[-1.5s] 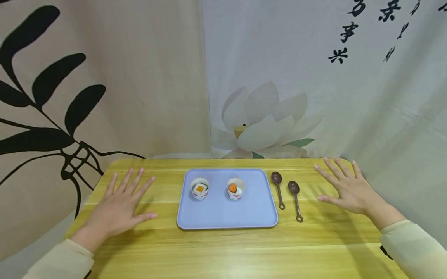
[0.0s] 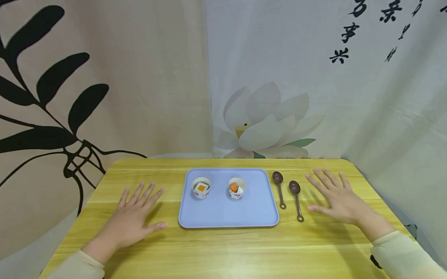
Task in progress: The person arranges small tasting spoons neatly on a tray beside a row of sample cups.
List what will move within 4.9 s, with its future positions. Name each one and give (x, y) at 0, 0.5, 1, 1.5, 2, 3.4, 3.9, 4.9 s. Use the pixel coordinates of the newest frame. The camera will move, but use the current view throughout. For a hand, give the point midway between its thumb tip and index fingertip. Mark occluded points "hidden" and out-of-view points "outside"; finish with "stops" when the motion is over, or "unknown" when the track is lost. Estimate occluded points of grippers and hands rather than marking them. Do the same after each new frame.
left hand: (160, 205) (164, 208) (171, 207) (178, 206) (182, 206) (185, 210) (185, 212) unknown
right hand: (305, 192) (296, 195) (289, 198) (284, 199) (278, 201) unknown

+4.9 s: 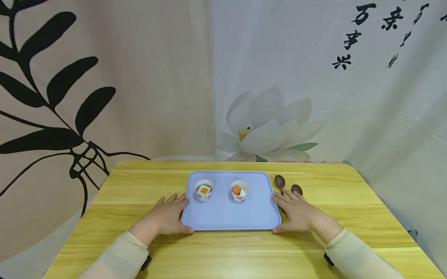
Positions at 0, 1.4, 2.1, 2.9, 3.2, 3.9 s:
brown spoon: (298, 191) (298, 191) (298, 191) (298, 191) (298, 191) (295, 205)

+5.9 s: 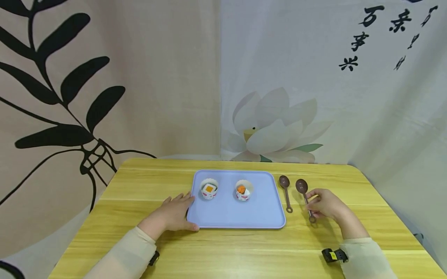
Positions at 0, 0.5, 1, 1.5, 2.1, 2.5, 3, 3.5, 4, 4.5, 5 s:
brown spoon: (307, 201) (301, 196) (291, 194) (283, 195) (271, 195) (262, 194) (250, 194) (243, 192) (234, 191) (229, 194) (226, 199)
right hand: (302, 202) (296, 197) (286, 195) (278, 196) (266, 198) (257, 197) (245, 197) (237, 194) (229, 193) (224, 197) (221, 201)

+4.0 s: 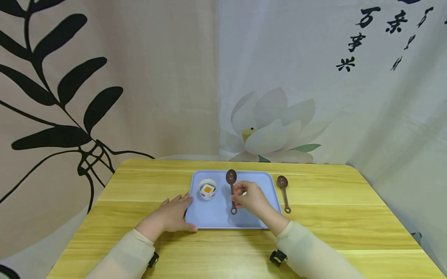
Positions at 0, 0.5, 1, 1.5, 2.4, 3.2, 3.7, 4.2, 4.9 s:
brown spoon: (233, 191) (227, 195) (224, 199) stops
right hand: (227, 193) (222, 197) (219, 201) (219, 204) (220, 204) (220, 202) (221, 202) (224, 203) (236, 200)

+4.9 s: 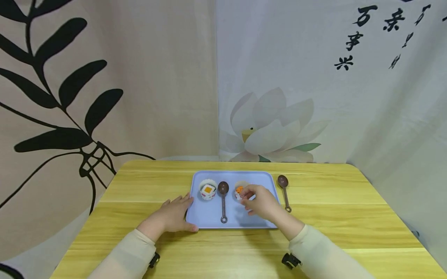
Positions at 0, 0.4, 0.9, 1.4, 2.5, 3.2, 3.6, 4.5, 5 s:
right hand: (236, 199) (249, 197) (260, 196) (272, 189) (283, 186) (282, 186) (282, 188) (280, 192) (278, 192)

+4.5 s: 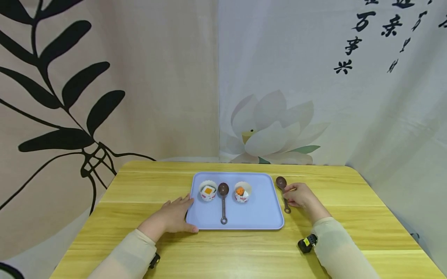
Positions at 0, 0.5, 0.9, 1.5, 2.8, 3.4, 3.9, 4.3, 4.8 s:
brown spoon: (284, 195) (284, 196) (283, 196) (285, 198) (290, 196) (283, 193) (277, 194) (272, 197) (266, 198)
right hand: (279, 193) (278, 194) (278, 195) (279, 198) (285, 196) (279, 194) (273, 194) (267, 197) (263, 198)

